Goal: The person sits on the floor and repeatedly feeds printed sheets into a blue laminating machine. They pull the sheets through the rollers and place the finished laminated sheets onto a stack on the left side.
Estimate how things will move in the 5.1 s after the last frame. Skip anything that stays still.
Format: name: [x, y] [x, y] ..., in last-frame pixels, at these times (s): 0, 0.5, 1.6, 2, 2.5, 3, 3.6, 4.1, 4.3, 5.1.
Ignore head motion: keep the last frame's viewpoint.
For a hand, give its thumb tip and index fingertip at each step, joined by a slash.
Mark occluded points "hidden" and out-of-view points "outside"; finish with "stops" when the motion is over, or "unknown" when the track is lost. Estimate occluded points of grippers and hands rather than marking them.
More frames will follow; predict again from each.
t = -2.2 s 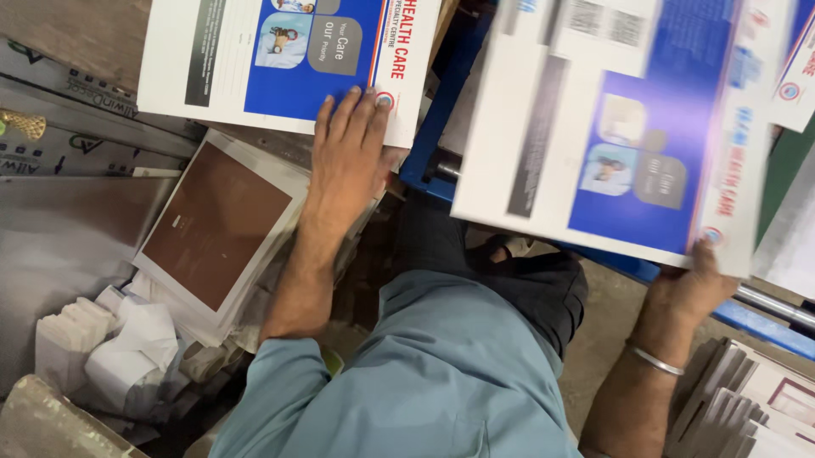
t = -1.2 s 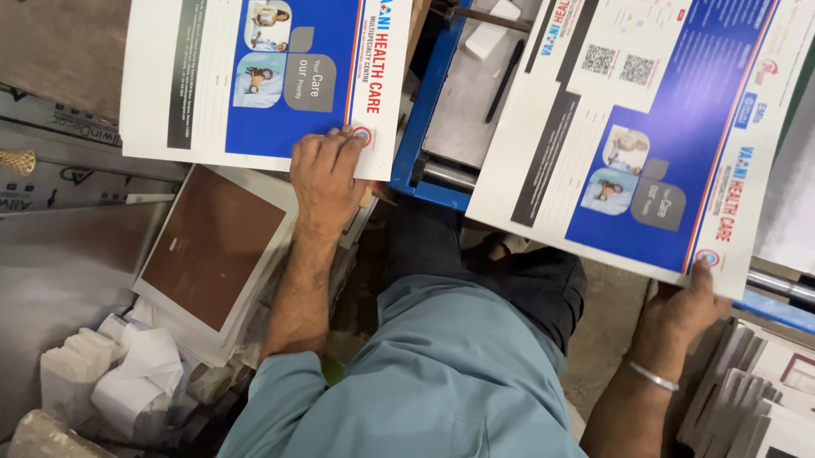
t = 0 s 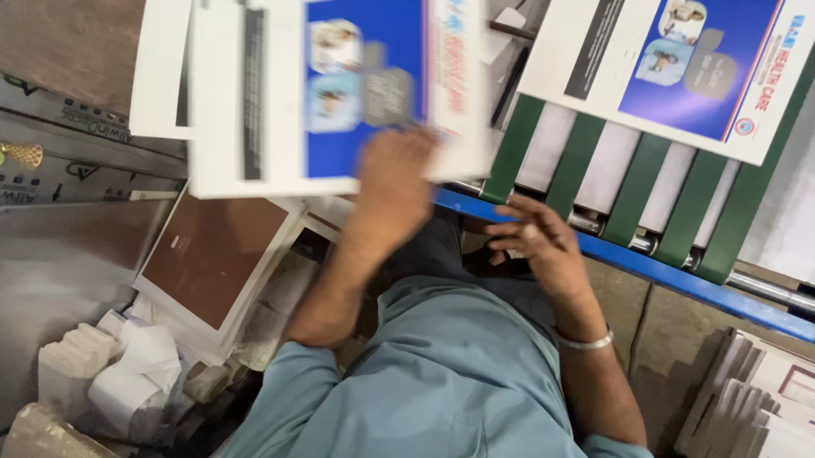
printed health care sheet: [341, 89] [556, 111] [646, 107] [654, 58] [654, 58] [654, 58] hidden hidden hidden hidden
printed health care sheet: [163, 66] [163, 66] [282, 72] [279, 77] [283, 69] [368, 98] [648, 125] [642, 121] [650, 102] [680, 69]
printed health care sheet: hidden hidden hidden hidden hidden [173, 78] [173, 78] [289, 73] [289, 75] [412, 102]
left hand: [432, 183]/[435, 139] [411, 178]/[387, 127] [368, 154]/[369, 131] [370, 162]/[369, 129] [369, 159]/[371, 125] [465, 204]/[472, 175] [378, 158]/[374, 118] [375, 160]/[374, 124] [378, 159]/[376, 130] [495, 235]/[504, 187]
right hand: [529, 228]/[516, 204] [674, 218]/[693, 193] [714, 231]/[727, 217] [691, 212]/[678, 203] [554, 211]/[540, 195] [507, 217]/[495, 187] [721, 259]/[738, 245] [711, 250]/[728, 236] [719, 218]/[730, 205] [521, 213]/[512, 189]

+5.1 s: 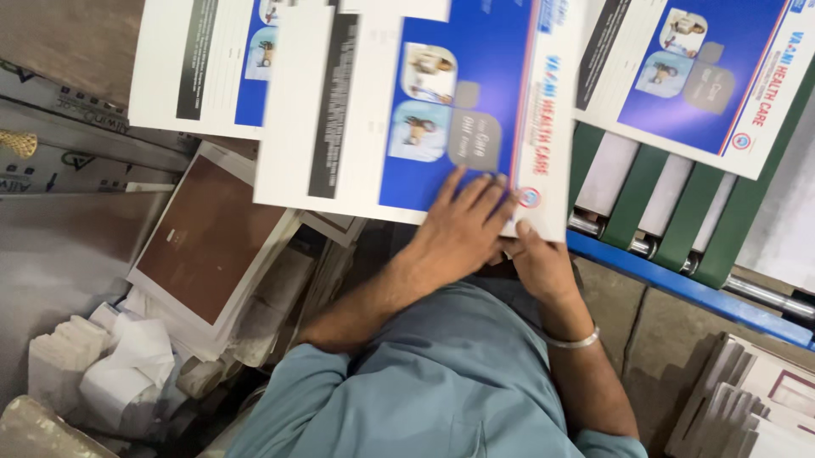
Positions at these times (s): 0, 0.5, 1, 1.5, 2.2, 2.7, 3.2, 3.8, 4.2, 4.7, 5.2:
printed health care sheet: [420, 104] [623, 109] [648, 148] [669, 131] [715, 104] [715, 104] [715, 104] hidden hidden hidden hidden
printed health care sheet: [201, 64] [201, 64] [286, 67] [290, 67] [291, 66] [299, 68] [501, 111] [639, 149] [665, 114] [679, 75] [679, 75]
printed health care sheet: hidden hidden hidden hidden hidden hidden [233, 79] [233, 79] [296, 57] [293, 62] [292, 64]
left hand: [497, 239]/[508, 190] [380, 157]/[370, 113] [374, 159]/[374, 127] [376, 147]/[375, 132] [384, 144]/[378, 124] [335, 110]/[333, 87] [476, 213]/[466, 159] [390, 142]/[381, 116] [387, 146]/[377, 118] [381, 146]/[367, 119] [355, 142]/[357, 112]
right hand: [524, 217]/[516, 192] [706, 231]/[729, 214] [684, 305]/[703, 287] [709, 269]/[728, 252] [641, 254]/[630, 244] [601, 231]/[588, 217] [620, 199]/[626, 171] [699, 289]/[721, 277] [715, 235]/[726, 221] [672, 229]/[661, 219] [600, 238]/[590, 225]

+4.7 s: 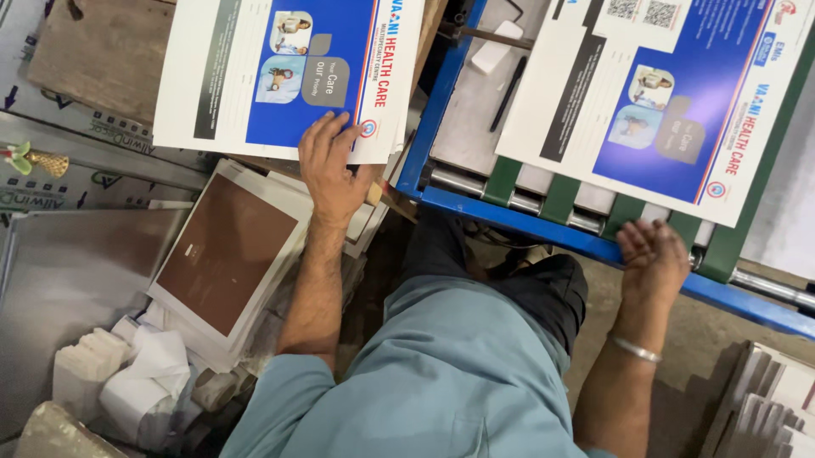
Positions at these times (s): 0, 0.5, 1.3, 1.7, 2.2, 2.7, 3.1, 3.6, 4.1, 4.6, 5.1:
printed health care sheet: [287, 74] [285, 76] [586, 139] [655, 151] [661, 110] [671, 85] [671, 85] [671, 85] hidden hidden hidden
printed health care sheet: hidden hidden [286, 67] [286, 71] [289, 71] [288, 73] [310, 77] [529, 123] [633, 142] [665, 119] [647, 68]
printed health care sheet: hidden hidden hidden hidden hidden hidden hidden [266, 78] [286, 77] stops
left hand: [373, 152]/[359, 126] [349, 148]/[350, 119] [407, 180]/[386, 131] [372, 156]/[369, 130] [376, 159]/[368, 131] [376, 155]/[361, 122] [378, 152]/[378, 112] [421, 180]/[401, 132] [375, 163]/[375, 130] [373, 157]/[373, 131] [370, 168]/[370, 135]
right hand: [667, 231]/[656, 221] [593, 239]/[583, 228] [688, 220]/[708, 198] [708, 288]/[725, 273] [722, 225]/[730, 216] [650, 227]/[638, 219] [553, 219]/[541, 199] [656, 210]/[669, 190] [702, 282]/[720, 266] [715, 259]/[731, 244] [694, 221]/[681, 210]

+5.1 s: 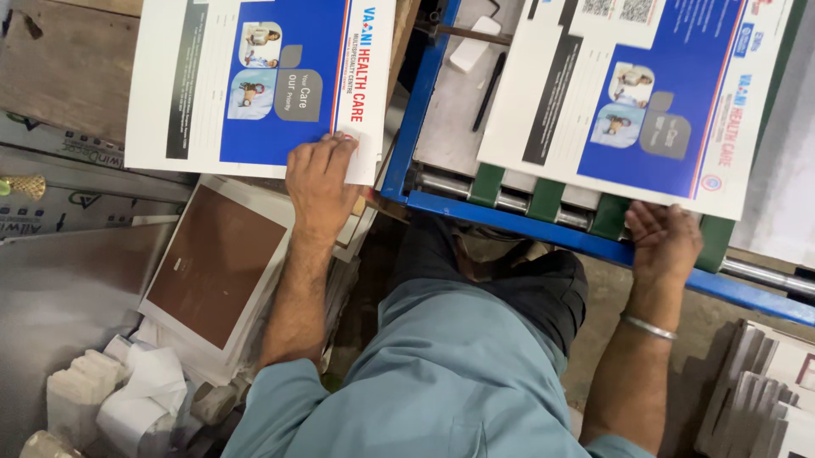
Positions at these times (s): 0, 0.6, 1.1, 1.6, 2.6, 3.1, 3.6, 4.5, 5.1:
printed health care sheet: [261, 83] [318, 109] [473, 125] [625, 141] [634, 77] [634, 77] [634, 77] hidden hidden
printed health care sheet: hidden [143, 102] [143, 102] [261, 88] [264, 91] [367, 109] [567, 108] [624, 137] [632, 91]
printed health care sheet: hidden hidden hidden hidden hidden [173, 85] [173, 85] [265, 82] [263, 88]
left hand: [357, 173]/[354, 140] [408, 190]/[409, 148] [435, 222]/[422, 169] [352, 164]/[351, 137] [351, 174]/[351, 141] [465, 224]/[471, 188] [383, 170]/[358, 122] [369, 166]/[358, 137] [368, 166]/[347, 130]
right hand: [682, 207]/[669, 196] [523, 215]/[509, 198] [625, 203]/[632, 181] [702, 276]/[711, 261] [643, 225]/[633, 216] [509, 223]/[497, 196] [677, 215]/[694, 197] [689, 266]/[706, 250] [668, 223]/[657, 214]

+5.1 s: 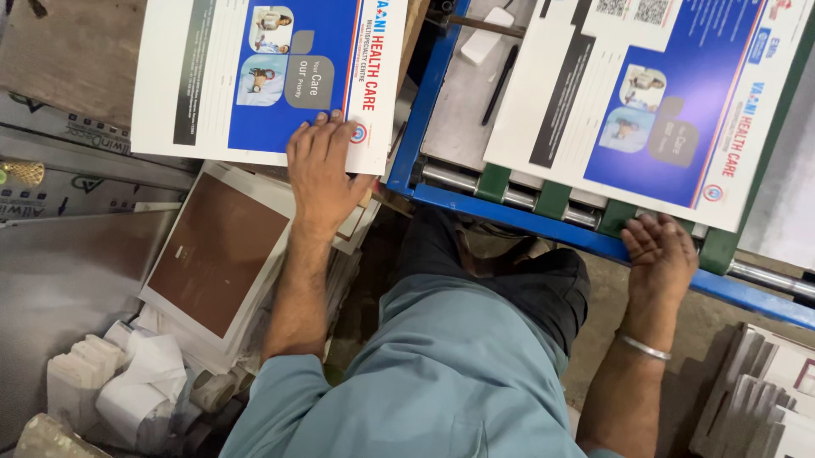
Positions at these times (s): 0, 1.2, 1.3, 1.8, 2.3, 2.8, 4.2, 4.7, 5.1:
printed health care sheet: [267, 79] [645, 108] [648, 118] [629, 151] [639, 98] [648, 75] hidden hidden hidden
printed health care sheet: hidden [262, 69] [267, 70] [270, 73] [265, 73] [268, 67] [627, 135] [644, 120] [644, 79]
left hand: [372, 161]/[352, 124] [369, 152]/[362, 111] [366, 152]/[367, 119] [366, 153]/[364, 127] [368, 155]/[358, 126] [342, 157]/[339, 116] [366, 158]/[366, 123] [361, 153]/[362, 131] [361, 160]/[360, 133]
right hand: [675, 225]/[664, 216] [697, 234]/[719, 219] [701, 248]/[722, 231] [669, 291]/[689, 276] [694, 214]/[696, 202] [631, 230]/[622, 220] [700, 272]/[722, 254] [712, 248]/[724, 235] [699, 203]/[692, 192]

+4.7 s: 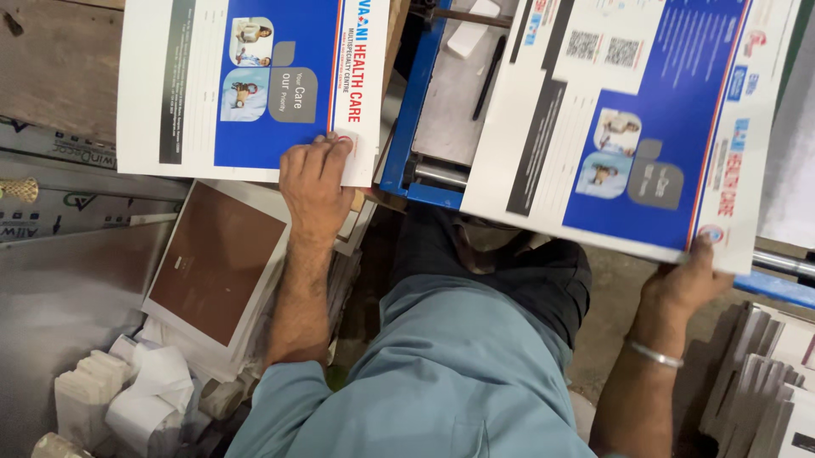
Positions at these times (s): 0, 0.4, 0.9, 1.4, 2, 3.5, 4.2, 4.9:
printed health care sheet: [630, 112] [628, 70] [613, 53] [613, 53] hidden hidden hidden hidden
printed health care sheet: [252, 87] [246, 96] [313, 99] [544, 89] [621, 128] [637, 60] [637, 60] hidden
printed health care sheet: hidden hidden [123, 111] [123, 111] [247, 91] [254, 67] [581, 103] [611, 136]
printed health care sheet: hidden hidden hidden hidden hidden hidden [250, 54] [244, 80]
left hand: [347, 161]/[346, 140] [348, 169]/[344, 143] [400, 175]/[403, 145] [391, 181]/[362, 129] [355, 173]/[350, 133] [332, 149]/[329, 111] [355, 167]/[339, 120] [347, 164]/[343, 135]
right hand: [706, 236]/[717, 223] [691, 191]/[683, 181] [547, 207]/[533, 186] [658, 183]/[672, 159] [685, 266]/[708, 249] [573, 204]/[561, 185] [693, 194]/[710, 175] [688, 276]/[700, 258]

